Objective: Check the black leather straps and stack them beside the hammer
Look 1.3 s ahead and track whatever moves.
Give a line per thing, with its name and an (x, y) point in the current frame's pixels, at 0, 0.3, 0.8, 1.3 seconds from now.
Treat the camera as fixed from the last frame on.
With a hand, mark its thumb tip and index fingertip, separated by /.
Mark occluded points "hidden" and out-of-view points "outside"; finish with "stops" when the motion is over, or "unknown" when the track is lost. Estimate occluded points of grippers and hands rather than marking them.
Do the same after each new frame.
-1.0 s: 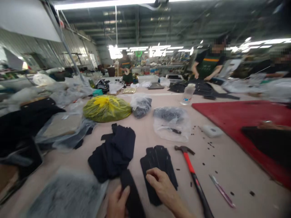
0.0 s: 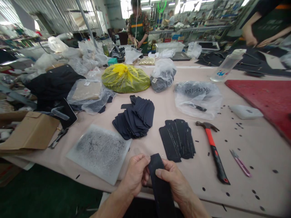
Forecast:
black leather strap: (161, 185) (160, 188) (162, 190) (160, 193)
left hand: (151, 156)/(148, 166) (151, 160)/(148, 167) (149, 172)/(155, 175) (151, 172)/(151, 179)
right hand: (156, 173)/(151, 169) (156, 176)/(152, 173) (155, 176)/(153, 176) (154, 180)/(154, 183)

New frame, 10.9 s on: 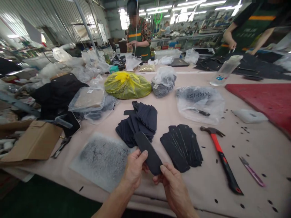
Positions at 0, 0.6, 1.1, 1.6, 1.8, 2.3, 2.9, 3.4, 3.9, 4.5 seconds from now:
black leather strap: (148, 153) (154, 162) (165, 171) (167, 172) (165, 172) (162, 175) (161, 173) (151, 170) (152, 155) (153, 144)
left hand: (148, 151)/(149, 157) (151, 168)/(153, 170) (158, 177)/(164, 179) (158, 173)/(163, 178) (157, 174)/(162, 178) (156, 176)/(161, 184) (152, 184)/(155, 190) (144, 156)/(145, 160) (143, 144)/(146, 150) (147, 119)/(143, 113)
right hand: (161, 165)/(156, 168) (158, 176)/(155, 179) (162, 179)/(158, 181) (167, 179)/(162, 182) (165, 179)/(161, 181) (161, 178)/(158, 183) (159, 183)/(157, 190) (159, 182)/(154, 188) unknown

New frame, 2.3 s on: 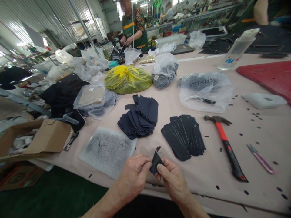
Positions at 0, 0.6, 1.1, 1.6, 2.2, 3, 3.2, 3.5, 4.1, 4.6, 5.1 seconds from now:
black leather strap: (156, 162) (155, 160) (146, 157) (148, 144) (149, 134) (150, 122) stops
bunch of black leather straps: (149, 109) (149, 109) (149, 109) (149, 109) (150, 107) (158, 111) (158, 112) (155, 112) (149, 112) (150, 111) (152, 113)
left hand: (151, 163)/(156, 170) (149, 171)/(152, 176) (141, 146)/(143, 149) (141, 135)/(144, 140) (146, 112)/(143, 106) (152, 122)/(151, 114) (149, 121)/(149, 112) (137, 107)/(137, 100) (139, 108)/(141, 102) (143, 115)/(147, 109) (150, 122)/(153, 119)
right hand: (157, 165)/(154, 169) (155, 169)/(153, 175) (155, 169)/(152, 174) unknown

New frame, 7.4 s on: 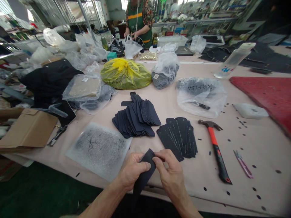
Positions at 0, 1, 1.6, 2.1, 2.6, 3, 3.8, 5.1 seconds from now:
black leather strap: (144, 174) (147, 166) (147, 169) (153, 161) (153, 161) (152, 166) (159, 189) (152, 191)
left hand: (151, 167)/(152, 167) (148, 167)/(143, 173) (152, 155)/(153, 156) (150, 146)/(149, 145) (147, 147)/(144, 144) (141, 154)/(139, 151) (164, 181)/(163, 181) (153, 182)/(151, 189)
right hand: (156, 158)/(154, 159) (158, 166)/(152, 171) unknown

